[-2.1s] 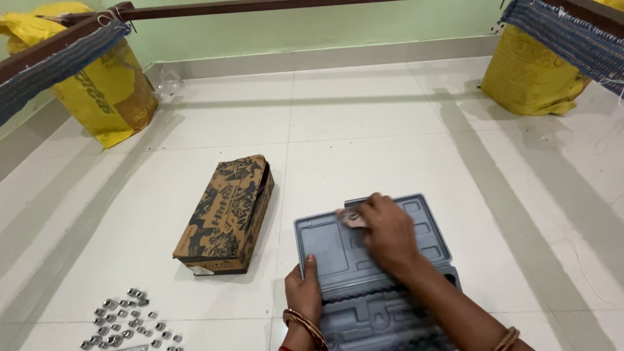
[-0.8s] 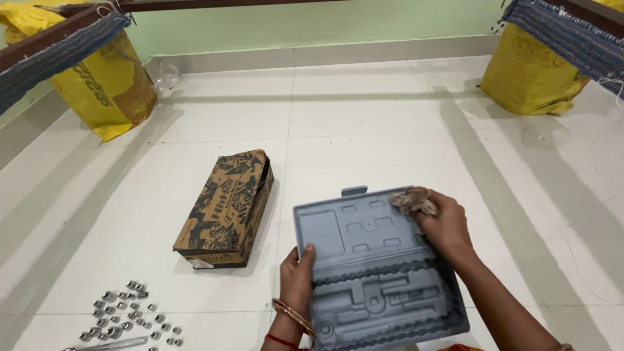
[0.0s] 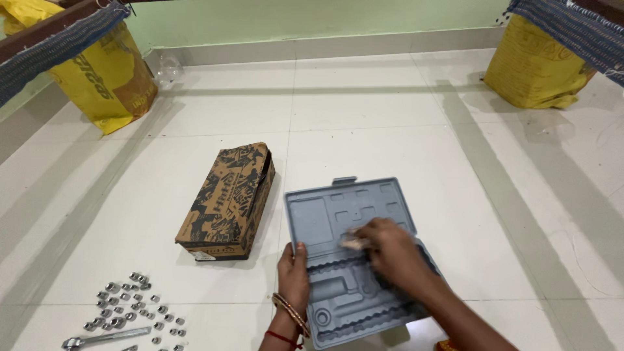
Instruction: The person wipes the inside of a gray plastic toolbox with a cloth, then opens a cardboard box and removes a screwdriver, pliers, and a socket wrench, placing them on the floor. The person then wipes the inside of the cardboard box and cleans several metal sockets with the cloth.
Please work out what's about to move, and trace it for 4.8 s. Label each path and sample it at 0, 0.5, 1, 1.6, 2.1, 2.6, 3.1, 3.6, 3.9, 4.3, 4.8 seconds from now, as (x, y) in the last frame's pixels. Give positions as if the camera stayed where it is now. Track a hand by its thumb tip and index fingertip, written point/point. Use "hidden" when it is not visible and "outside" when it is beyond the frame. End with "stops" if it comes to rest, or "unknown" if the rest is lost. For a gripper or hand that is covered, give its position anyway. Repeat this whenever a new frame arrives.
gray plastic toolbox: (357, 257) (352, 254) (369, 253) (357, 249) (358, 258) (353, 254) (360, 253) (363, 245) (360, 251) (362, 244) (341, 238)
small beige cloth: (354, 241) (378, 228) (340, 254) (363, 258) (371, 250) (396, 240) (352, 270) (371, 261) (337, 288) (350, 287) (379, 283)
left hand: (300, 245)/(306, 244) (289, 246)/(302, 244) (301, 240)/(314, 249) (295, 238)/(307, 237) (297, 246)/(308, 245) (293, 245)/(307, 244) (301, 244)/(313, 248) (303, 239)/(312, 236) (303, 239)/(310, 242) (296, 242)/(302, 237) (280, 237)/(288, 237)
right hand: (373, 248)/(357, 234) (398, 241)/(375, 225) (361, 262)/(344, 249) (379, 263)/(366, 250) (382, 260)/(376, 234) (400, 249)/(397, 236) (355, 274)/(347, 262) (389, 268)/(375, 247) (353, 292)/(339, 285) (372, 289)/(352, 281) (395, 287)/(377, 277)

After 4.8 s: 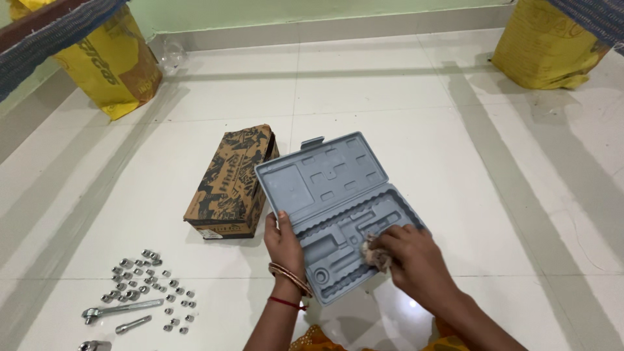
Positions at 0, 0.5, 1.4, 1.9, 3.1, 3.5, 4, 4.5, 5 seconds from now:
gray plastic toolbox: (340, 214) (342, 209) (339, 211) (352, 223) (348, 214) (346, 209) (349, 209) (346, 214) (342, 212)
small beige cloth: (375, 254) (389, 241) (396, 240) (398, 231) (410, 240) (344, 266) (393, 238) (414, 233) (359, 253)
left hand: (281, 212)/(289, 212) (287, 211)/(296, 212) (278, 208)/(288, 207) (308, 218)/(303, 218) (302, 220)/(306, 217) (290, 222)/(300, 220) (296, 219)/(308, 217) (294, 219)/(304, 217) (294, 222)/(302, 215)
right hand: (391, 259)/(373, 249) (393, 245)/(381, 240) (401, 261)/(384, 228) (399, 243)/(392, 229) (418, 237)/(403, 235) (358, 265)/(337, 260) (406, 238)/(389, 233) (408, 242)/(406, 222) (358, 260)/(352, 242)

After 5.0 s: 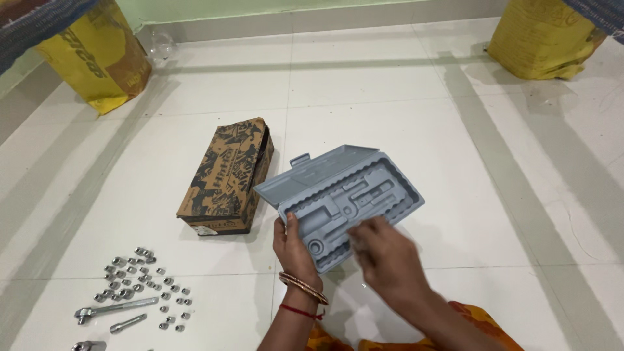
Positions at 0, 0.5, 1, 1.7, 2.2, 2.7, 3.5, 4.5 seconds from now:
gray plastic toolbox: (338, 203) (349, 207) (356, 211) (370, 215) (375, 216) (381, 220) (367, 215) (370, 208)
small beige cloth: (357, 244) (393, 229) (407, 213) (341, 258) (359, 233) (357, 223) (372, 228) (413, 199)
left hand: (290, 214)/(297, 207) (296, 217)/(305, 212) (301, 217)/(312, 213) (312, 218)/(320, 215) (315, 213)/(327, 219) (316, 212)/(329, 222) (302, 215)/(301, 206) (306, 216)/(306, 204)
right hand: (356, 251)/(350, 233) (396, 239)/(393, 228) (423, 212)/(414, 200) (359, 256)/(346, 248) (362, 241)/(358, 224) (367, 228)/(362, 216) (377, 238)/(375, 229) (419, 202)/(417, 190)

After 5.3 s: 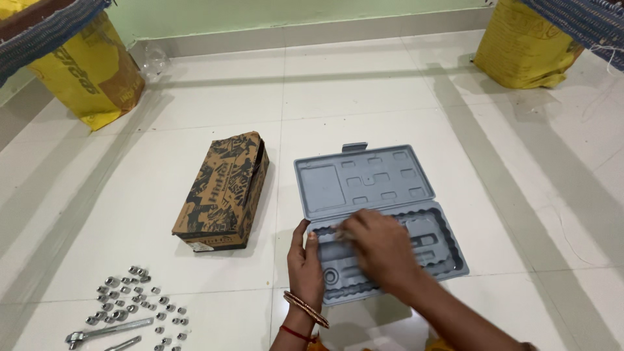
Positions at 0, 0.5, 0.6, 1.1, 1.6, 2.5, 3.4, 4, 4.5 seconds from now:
gray plastic toolbox: (376, 220) (376, 213) (374, 215) (373, 209) (363, 209) (377, 225) (376, 235) (357, 251) (354, 251)
small beige cloth: (343, 233) (373, 231) (370, 241) (365, 239) (374, 248) (366, 214) (369, 225) (367, 240) (362, 240)
left hand: (312, 233)/(310, 221) (313, 229)/(310, 217) (311, 227)/(307, 213) (309, 220)/(307, 207) (303, 223)/(297, 211) (312, 237)/(310, 225) (313, 238)/(312, 226) (310, 252)/(308, 243) (309, 252)/(302, 247)
right hand: (351, 238)/(344, 228) (381, 240)/(372, 225) (377, 251)/(367, 237) (362, 246)/(358, 230) (382, 265)/(378, 251) (375, 226)/(370, 211) (381, 232)/(375, 218) (374, 245)/(369, 234) (372, 243)/(364, 235)

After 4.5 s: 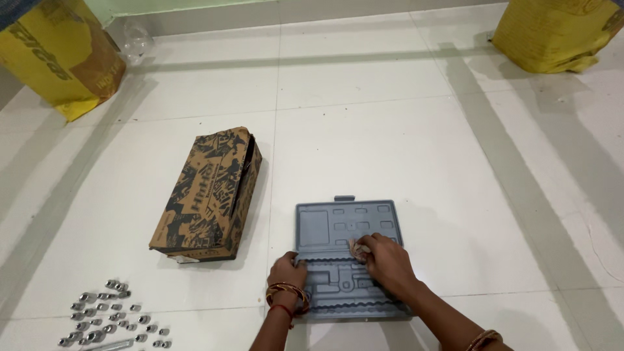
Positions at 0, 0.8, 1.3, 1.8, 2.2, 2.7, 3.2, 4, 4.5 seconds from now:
gray plastic toolbox: (351, 258) (350, 265) (352, 255) (359, 256) (363, 260) (364, 260) (361, 269) (360, 271) (366, 261)
small beige cloth: (359, 251) (370, 223) (355, 210) (302, 231) (312, 251) (308, 251) (366, 237) (363, 250) (375, 210)
left hand: (302, 261)/(295, 254) (295, 228)/(284, 230) (295, 239)/(290, 238) (296, 239)/(294, 237) (297, 237)/(294, 234) (300, 232)/(298, 236) (299, 233)/(297, 234) (306, 234)/(299, 230) (307, 232)/(299, 229)
right hand: (371, 255)/(362, 245) (370, 229)/(376, 213) (354, 210)/(358, 208) (306, 233)/(300, 226) (321, 254)/(309, 250) (317, 255)/(307, 249) (364, 238)/(365, 232) (378, 257)/(356, 244) (385, 213)/(376, 203)

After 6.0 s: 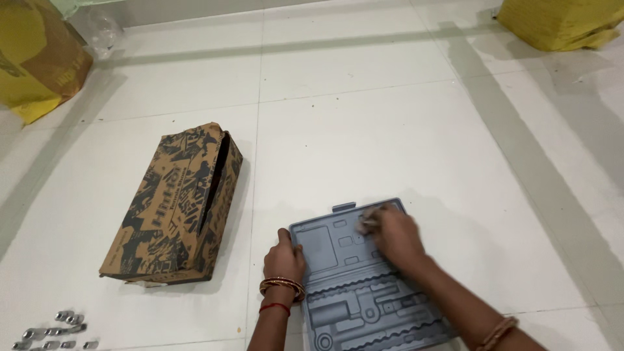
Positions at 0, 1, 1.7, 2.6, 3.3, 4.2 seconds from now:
gray plastic toolbox: (365, 275) (371, 278) (386, 253) (418, 220) (410, 219) (410, 219)
small beige cloth: (368, 224) (432, 237) (445, 232) (478, 208) (439, 335) hidden
left hand: (298, 247)/(290, 242) (303, 246)/(291, 243) (323, 260)/(316, 254) (356, 225)/(345, 209) (230, 285)/(215, 252) (134, 319)/(104, 279)
right hand: (376, 226)/(369, 216) (429, 240)/(432, 236) (439, 234)/(449, 229) (472, 205)/(476, 207) (411, 321)/(418, 295) (256, 251)/(254, 221)

